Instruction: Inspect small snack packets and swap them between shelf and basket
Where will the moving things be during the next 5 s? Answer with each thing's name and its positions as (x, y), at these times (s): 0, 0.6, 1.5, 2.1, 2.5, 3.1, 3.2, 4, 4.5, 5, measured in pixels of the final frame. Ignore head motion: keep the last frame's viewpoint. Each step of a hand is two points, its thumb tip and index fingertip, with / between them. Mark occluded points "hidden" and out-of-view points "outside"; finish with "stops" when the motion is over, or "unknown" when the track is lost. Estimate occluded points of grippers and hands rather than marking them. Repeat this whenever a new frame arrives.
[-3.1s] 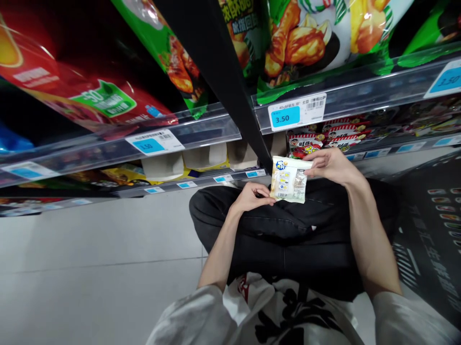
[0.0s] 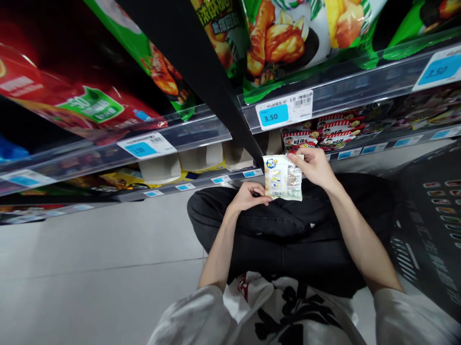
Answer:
small pale yellow snack packet with blue logo: (283, 177) (285, 172) (281, 170) (281, 175) (283, 181) (275, 194) (271, 192) (281, 190) stops
left hand: (272, 201)/(265, 200) (267, 191)/(262, 183) (272, 189)/(272, 194) (274, 200)/(273, 204) (266, 186)/(271, 181) (266, 184)/(267, 187) (263, 182)/(265, 183) (287, 210)/(276, 181) (288, 209)/(278, 181) (287, 209)/(280, 180)
right hand: (287, 156)/(297, 166) (294, 152)/(293, 144) (292, 155)/(297, 163) (287, 157)/(290, 160) (284, 163)/(285, 166) (272, 174)/(272, 175) (276, 177)/(275, 176) (279, 174)/(284, 175) (285, 173)/(289, 172) (284, 194)/(281, 185)

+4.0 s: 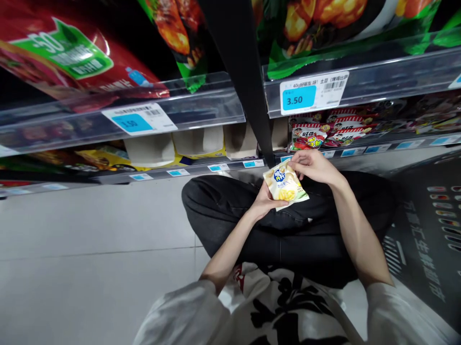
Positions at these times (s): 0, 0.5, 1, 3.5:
left hand: (289, 205)/(278, 174) (291, 203)/(281, 174) (290, 204)/(283, 174) (141, 154)/(142, 148)
right hand: (286, 167)/(290, 168) (291, 166)/(295, 166) (288, 188)/(284, 179) (273, 191)/(269, 182)

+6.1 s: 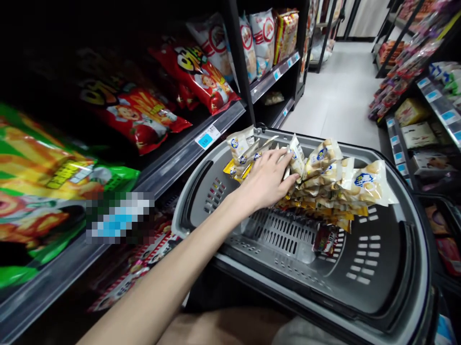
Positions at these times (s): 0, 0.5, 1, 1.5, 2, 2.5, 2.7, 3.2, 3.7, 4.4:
small pale yellow snack packet with blue logo: (295, 157) (209, 264) outside outside (108, 327) (123, 312) (128, 310) (130, 317) (138, 312) (133, 316)

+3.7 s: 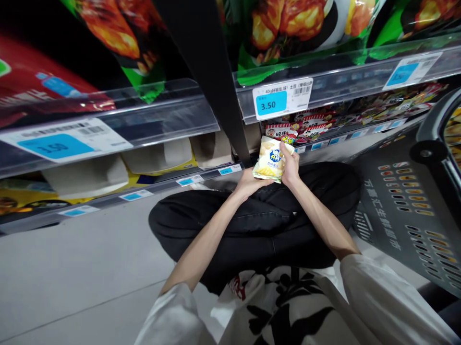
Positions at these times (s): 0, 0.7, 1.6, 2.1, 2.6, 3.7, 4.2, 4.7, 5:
left hand: (275, 182)/(270, 170) (276, 180)/(272, 165) (279, 186)/(274, 168) (277, 186)/(273, 168) (281, 189)/(276, 168) (280, 186)/(275, 166) stops

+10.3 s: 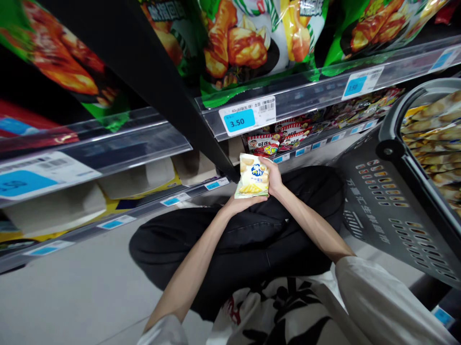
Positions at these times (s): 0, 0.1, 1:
small pale yellow snack packet with blue logo: (252, 176) (252, 176) (247, 186)
left hand: (268, 199)/(265, 182) (268, 199)/(265, 182) (240, 213)/(233, 199)
right hand: (259, 158)/(258, 161) (259, 158)/(258, 161) (246, 171)/(246, 173)

